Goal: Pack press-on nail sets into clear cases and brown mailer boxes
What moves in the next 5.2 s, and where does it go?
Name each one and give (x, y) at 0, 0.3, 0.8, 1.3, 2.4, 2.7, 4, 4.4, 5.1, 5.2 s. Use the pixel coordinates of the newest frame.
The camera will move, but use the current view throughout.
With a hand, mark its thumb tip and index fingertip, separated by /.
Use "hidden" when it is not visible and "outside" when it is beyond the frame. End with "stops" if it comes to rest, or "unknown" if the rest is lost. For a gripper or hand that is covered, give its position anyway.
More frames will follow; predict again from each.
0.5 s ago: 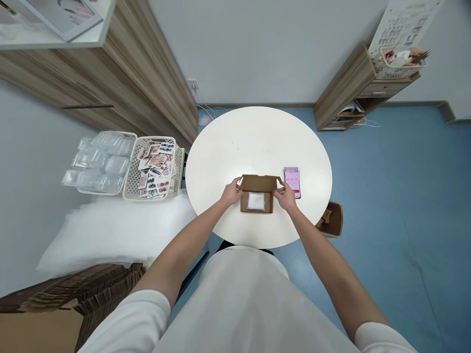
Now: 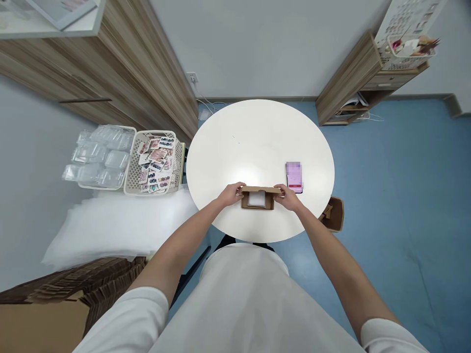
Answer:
left hand: (242, 196)/(247, 187) (239, 201)/(247, 193) (240, 196)/(240, 191) (244, 199)/(240, 192) (242, 210)/(240, 197) (246, 214)/(241, 201) (246, 207)/(243, 200) (237, 202)/(236, 197) (236, 198)/(236, 199) (235, 198)/(236, 198)
right hand: (276, 199)/(274, 189) (277, 207)/(272, 193) (279, 209)/(275, 192) (272, 199)/(272, 197) (271, 210)/(269, 198) (269, 208)/(270, 200) (275, 197)/(271, 194) (274, 197)/(269, 193) stops

